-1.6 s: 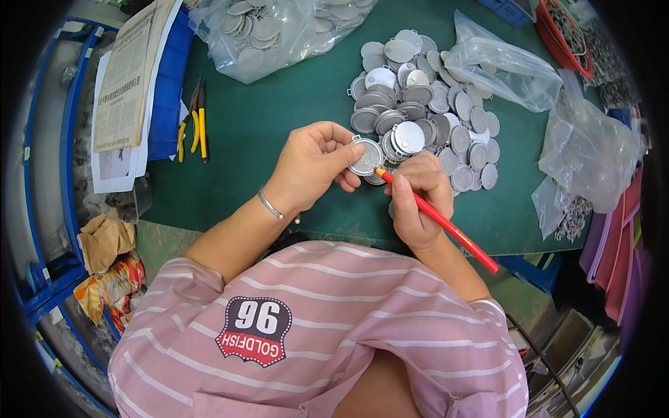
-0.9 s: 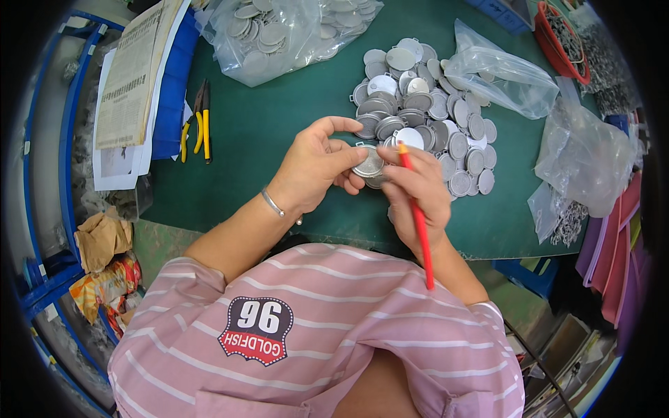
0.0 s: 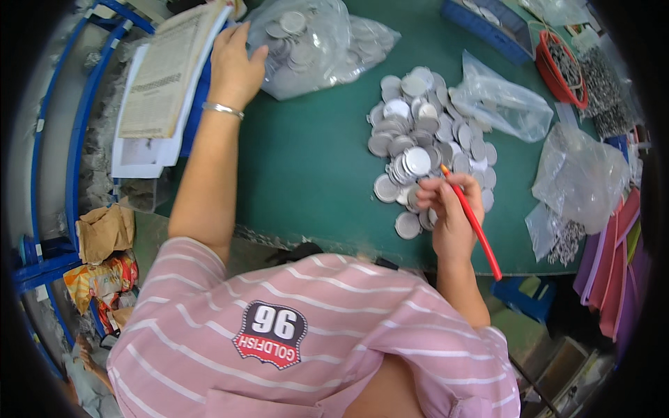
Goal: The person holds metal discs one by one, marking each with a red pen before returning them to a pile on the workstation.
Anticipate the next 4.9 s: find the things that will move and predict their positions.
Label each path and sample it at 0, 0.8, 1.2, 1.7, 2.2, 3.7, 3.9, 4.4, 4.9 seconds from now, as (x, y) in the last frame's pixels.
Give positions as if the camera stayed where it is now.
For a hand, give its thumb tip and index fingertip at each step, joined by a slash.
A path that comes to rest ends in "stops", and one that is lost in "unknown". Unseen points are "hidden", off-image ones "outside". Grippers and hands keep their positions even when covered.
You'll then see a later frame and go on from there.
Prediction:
red pencil: (474, 220) (474, 154) (554, 212) (508, 229) (476, 230) (486, 234) (486, 236) (482, 235) (495, 181)
clear bag full of metal discs: (311, 47) (336, 22) (323, 31) stops
left hand: (265, 47)/(247, 28) (296, 26)/(275, 13) (395, 169)/(384, 152) (395, 196)/(390, 185) (381, 185)/(381, 172) (147, 46)/(151, 50) (162, 39)/(164, 45) (163, 53)/(160, 53) (142, 22)/(151, 16)
right hand: (447, 184)/(447, 179) (442, 102)/(443, 86) (545, 127)/(532, 103) (494, 160)/(483, 151) (458, 174)/(455, 171) (471, 184)/(468, 180) (470, 185)/(468, 182) (465, 190)/(465, 184) (511, 188)/(519, 171)

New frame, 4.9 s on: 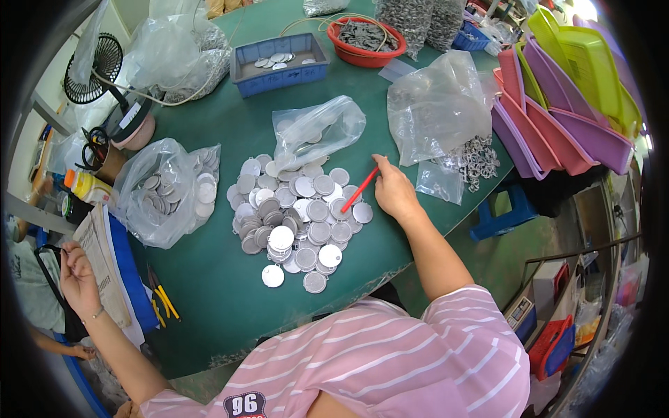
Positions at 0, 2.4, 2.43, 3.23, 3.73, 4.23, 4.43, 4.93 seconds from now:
red pencil: (361, 188) (407, 224) stops
clear bag full of metal discs: (167, 191) (175, 206) stops
left hand: (62, 251)/(64, 244) (196, 171)/(187, 175) stops
right hand: (382, 178)/(379, 159) (260, 76)/(268, 63) (251, 79)/(258, 63) (207, 67)/(214, 74) (216, 61)/(217, 54) (227, 52)/(222, 39) (229, 52)/(224, 39) (232, 51)/(231, 53)

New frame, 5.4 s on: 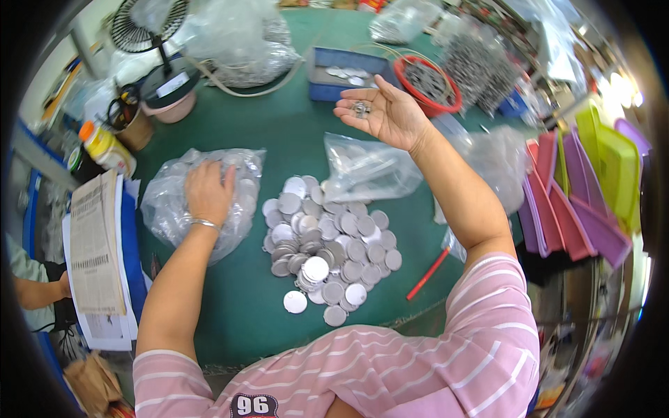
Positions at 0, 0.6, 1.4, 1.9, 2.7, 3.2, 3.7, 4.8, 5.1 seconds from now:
large crumpled clear plastic bag: (493, 167) (493, 167) (486, 180) (479, 178) (469, 178) (471, 184) stops
left hand: (230, 169)/(219, 166) (222, 165)/(213, 163) (217, 165)/(209, 162) (216, 165)/(208, 163) (230, 170)/(220, 168) (228, 172)/(219, 167) (262, 143)/(261, 132) (272, 51)/(266, 40) (263, 49)/(241, 34)
right hand: (376, 77)/(344, 96) (542, 173)/(535, 167) (468, 184)/(464, 170) (465, 187)/(463, 178) (507, 165)/(499, 164) (491, 191)/(494, 181) (501, 198)/(499, 191) (500, 194)/(500, 185) (503, 188)/(499, 188)

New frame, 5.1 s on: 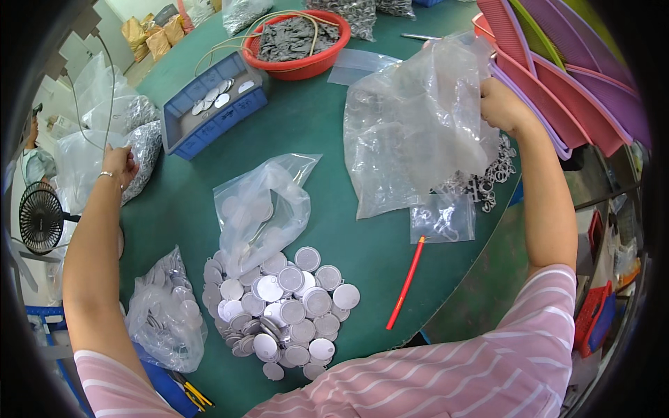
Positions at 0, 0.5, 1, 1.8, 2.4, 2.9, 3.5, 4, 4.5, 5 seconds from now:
red pencil: (407, 283) (407, 283) (407, 283) (407, 283) (407, 283) (407, 283) (407, 283) (407, 283) (407, 283) (420, 319)
left hand: (130, 146)/(111, 145) (131, 145)/(112, 143) (138, 145)/(117, 136) (145, 148)/(121, 143) (144, 151)/(125, 142) (145, 147)/(126, 142) (156, 141)/(134, 128) (156, 148)/(137, 137) (181, 170)/(184, 155) outside
right hand: (471, 106)/(467, 107) (488, 111)/(487, 110) (493, 122)/(491, 123) (460, 99)/(456, 101) (439, 54)/(443, 57) (445, 50)/(448, 49) (445, 60)/(446, 56) (492, 80)/(488, 65) (398, 285)/(373, 280) (415, 304)/(395, 296)

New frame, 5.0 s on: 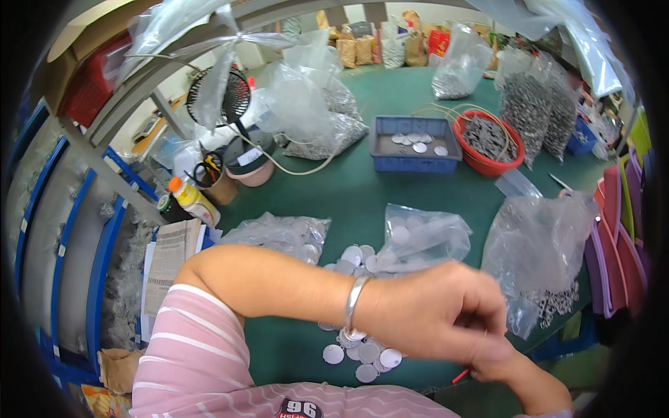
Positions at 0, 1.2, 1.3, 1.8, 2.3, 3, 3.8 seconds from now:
red pencil: (464, 373) (402, 116) (390, 114) (368, 110) (361, 121) (360, 123) (364, 149)
left hand: (491, 352)/(483, 342) (362, 321)/(364, 301) (359, 322)/(363, 303) stops
right hand: (468, 359)/(462, 346) (412, 125)/(405, 120) (395, 122)/(393, 119) (369, 119)/(369, 118) (367, 125)/(366, 124) (367, 130)/(365, 130) (369, 148)/(366, 145)

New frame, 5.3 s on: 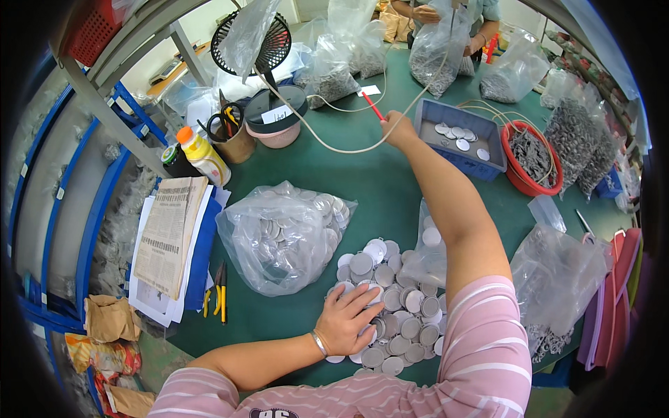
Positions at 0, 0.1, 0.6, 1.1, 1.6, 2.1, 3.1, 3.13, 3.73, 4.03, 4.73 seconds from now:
red pencil: (377, 112) (373, 111) (373, 110) (391, 133) (406, 169) (411, 190) (472, 345) (459, 353) (431, 328) (417, 334) (445, 301)
small clear bag with a few discs: (430, 246) (430, 246) (430, 246) (430, 246) (430, 246) (430, 246) (430, 246) (430, 246) (430, 246) (430, 246) (454, 256)
left hand: (371, 327)/(381, 306) (371, 328)/(381, 306) (372, 328)/(382, 307) (374, 327)/(382, 307) (373, 327)/(382, 306) (373, 327)/(381, 306) (373, 320)/(374, 312) (373, 320)/(374, 314) (399, 270)/(398, 258) (383, 292)/(379, 287) (400, 266)/(404, 253)
right hand: (382, 123)/(386, 123) (378, 121)/(381, 121) (379, 120)/(382, 121) (399, 138)/(402, 142) (425, 175)/(427, 171) (437, 204)/(435, 197) (448, 333)/(443, 323) (436, 344)/(432, 331) (415, 323)/(435, 298) (399, 333)/(418, 307) (447, 294)/(447, 279)

